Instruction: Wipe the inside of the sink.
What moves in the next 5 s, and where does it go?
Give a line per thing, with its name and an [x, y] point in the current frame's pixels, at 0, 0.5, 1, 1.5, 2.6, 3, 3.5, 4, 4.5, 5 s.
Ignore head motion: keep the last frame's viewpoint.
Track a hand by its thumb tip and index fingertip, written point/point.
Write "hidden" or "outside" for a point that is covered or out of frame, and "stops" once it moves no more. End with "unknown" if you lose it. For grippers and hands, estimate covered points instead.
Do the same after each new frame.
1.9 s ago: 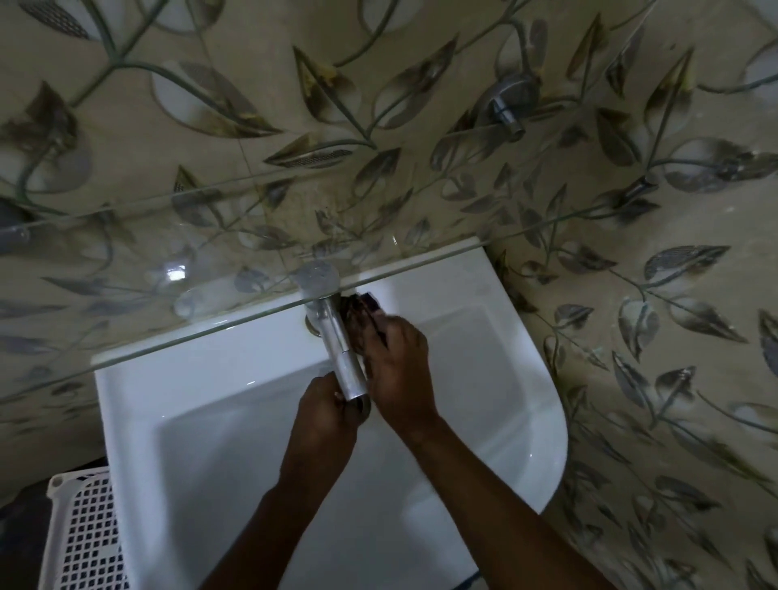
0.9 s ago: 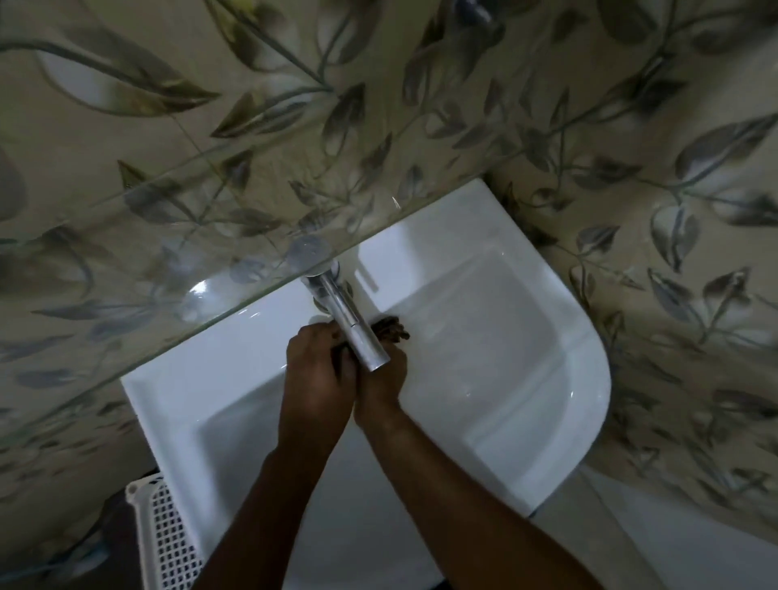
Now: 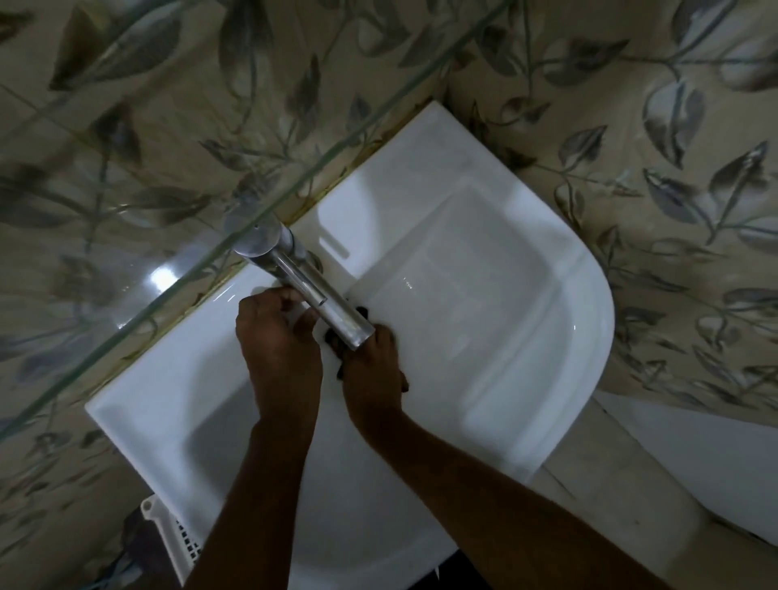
dark patterned cloth: [353, 338] [442, 265] [373, 411] [454, 295] [466, 371] [285, 422] [308, 380] [166, 494] [151, 449] [175, 496]
left hand: [303, 313]/[297, 305] [301, 319]/[299, 295] [308, 311]/[302, 295] [361, 376]/[361, 358] [361, 442]/[369, 428] [285, 496]/[284, 473] [213, 532]/[218, 506] [143, 546]/[159, 531] [135, 568]/[122, 535] outside/[176, 567]
right hand: [348, 356]/[355, 319] [462, 284]/[450, 267] [322, 421]/[318, 393] [478, 313]/[453, 289] [477, 388]/[474, 369] [305, 448]/[302, 429] [321, 402]/[305, 379] [193, 529]/[166, 494] [223, 460]/[155, 447] [249, 500]/[178, 479]

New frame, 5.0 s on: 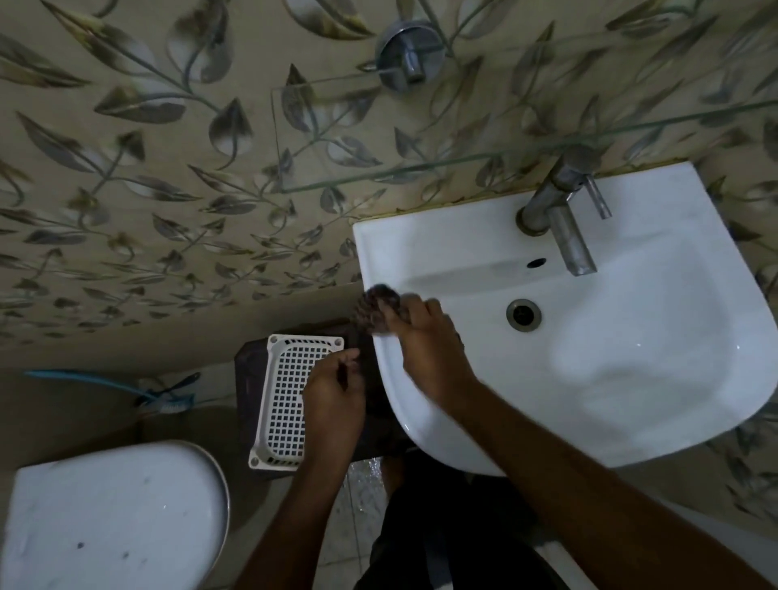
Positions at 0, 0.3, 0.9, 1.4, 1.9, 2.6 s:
dark patterned cloth: [378, 310] [368, 270] [428, 440] [557, 443] [629, 438] [732, 371]
left hand: [350, 361]/[357, 352] [349, 376]/[353, 361] [378, 416]/[391, 400] [473, 428]/[493, 419] [620, 449]/[630, 437] [723, 415]/[737, 390]
right hand: [419, 345]/[386, 301] [400, 302]/[378, 266] [457, 481]/[431, 432] [577, 495]/[564, 443] [633, 477]/[630, 436] [711, 430]/[740, 389]

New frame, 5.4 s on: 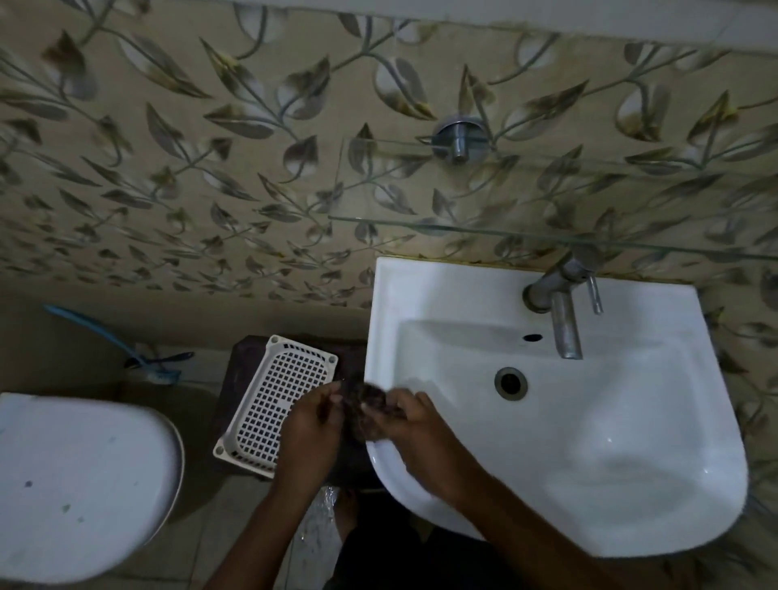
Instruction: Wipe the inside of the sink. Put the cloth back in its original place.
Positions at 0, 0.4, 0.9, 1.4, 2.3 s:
dark patterned cloth: [363, 404] [361, 406] [407, 514] [477, 538] [255, 426]
left hand: [338, 396]/[343, 385] [324, 443]/[333, 429] [309, 475]/[319, 460] [314, 499]/[327, 477] [243, 445]/[247, 426]
right hand: [378, 433]/[358, 422] [394, 430]/[363, 393] [424, 542]/[395, 503] [482, 582]/[503, 539] [276, 425]/[260, 415]

